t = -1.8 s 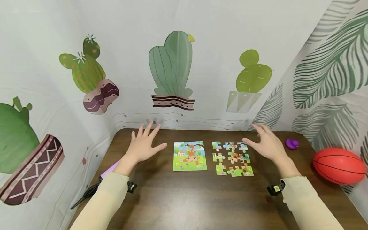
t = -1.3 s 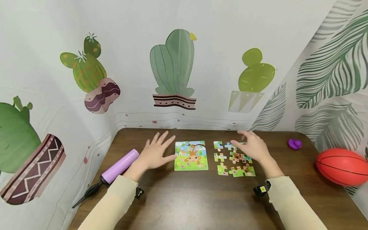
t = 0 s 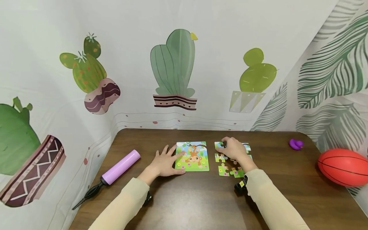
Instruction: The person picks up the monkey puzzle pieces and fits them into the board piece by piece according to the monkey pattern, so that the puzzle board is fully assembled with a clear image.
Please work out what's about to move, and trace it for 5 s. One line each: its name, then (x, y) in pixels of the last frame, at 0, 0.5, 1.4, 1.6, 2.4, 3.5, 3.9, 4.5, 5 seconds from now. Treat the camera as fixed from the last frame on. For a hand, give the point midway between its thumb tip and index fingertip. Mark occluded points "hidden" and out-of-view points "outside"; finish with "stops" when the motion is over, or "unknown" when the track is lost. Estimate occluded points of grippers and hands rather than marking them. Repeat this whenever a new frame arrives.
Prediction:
sky-blue corner puzzle piece with leaves: (219, 146) (219, 146) (218, 145) (217, 145) (198, 144) (182, 147) stops
right hand: (220, 145) (221, 146) (221, 144) (222, 143) (202, 143) (187, 146) (187, 145) (206, 141) (231, 139)

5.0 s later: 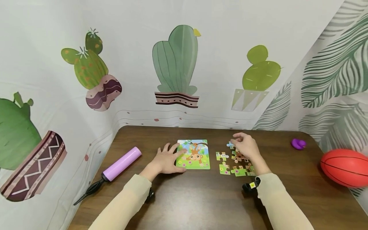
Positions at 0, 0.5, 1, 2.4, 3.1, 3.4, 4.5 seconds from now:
blue edge puzzle piece with branch and monkey tail: (232, 145) (232, 145) (233, 145) (233, 143) (232, 144) (232, 143) (197, 144)
right hand: (233, 138) (236, 145) (235, 144) (236, 144) (237, 143) (238, 142) (204, 141)

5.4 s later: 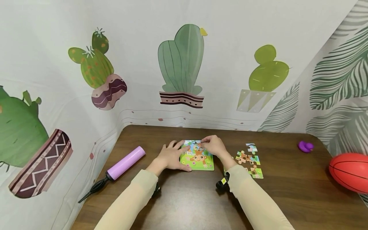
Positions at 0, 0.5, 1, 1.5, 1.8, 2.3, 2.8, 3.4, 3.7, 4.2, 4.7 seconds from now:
blue corner puzzle piece with curved branch: (251, 148) (251, 148) (251, 148) (251, 148) (251, 146) (251, 146) (251, 147) (251, 146) (241, 145) (221, 143) (207, 145)
left hand: (192, 157) (192, 158) (194, 158) (198, 160) (199, 160) (203, 160) stops
right hand: (201, 143) (215, 141) (243, 141) (250, 147) (252, 146) (252, 147) (254, 148) (255, 142) (245, 140) (224, 139) (212, 142)

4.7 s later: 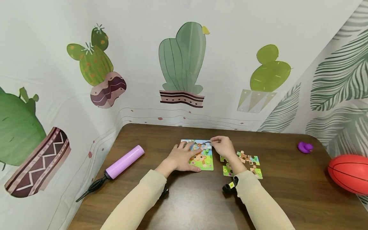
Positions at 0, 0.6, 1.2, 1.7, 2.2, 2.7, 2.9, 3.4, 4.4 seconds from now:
right hand: (212, 141) (210, 142) (208, 143) (209, 142) (210, 143) (222, 144) (227, 146) (229, 153) (230, 160)

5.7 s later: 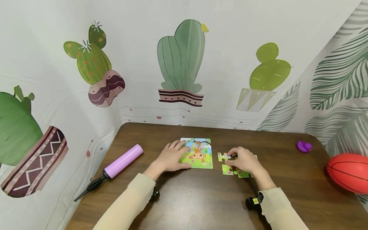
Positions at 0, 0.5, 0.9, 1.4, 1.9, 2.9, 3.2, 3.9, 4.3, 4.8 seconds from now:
green edge puzzle piece with little house: (224, 157) (222, 157) (223, 157) (220, 153) (219, 152) (218, 153) (218, 153) (221, 150) (222, 149) (214, 150)
right hand: (227, 160) (226, 160) (227, 160) (226, 158) (221, 157) (220, 155) (221, 155) (223, 152) (225, 146) (218, 150)

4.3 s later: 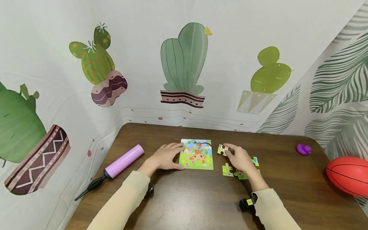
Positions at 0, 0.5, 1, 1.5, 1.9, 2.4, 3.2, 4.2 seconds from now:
green edge puzzle piece with little house: (223, 150) (215, 151) (199, 153) (189, 152) stops
right hand: (225, 148) (219, 151) (205, 153) (194, 153) (193, 152) (194, 151) (228, 150) (250, 156)

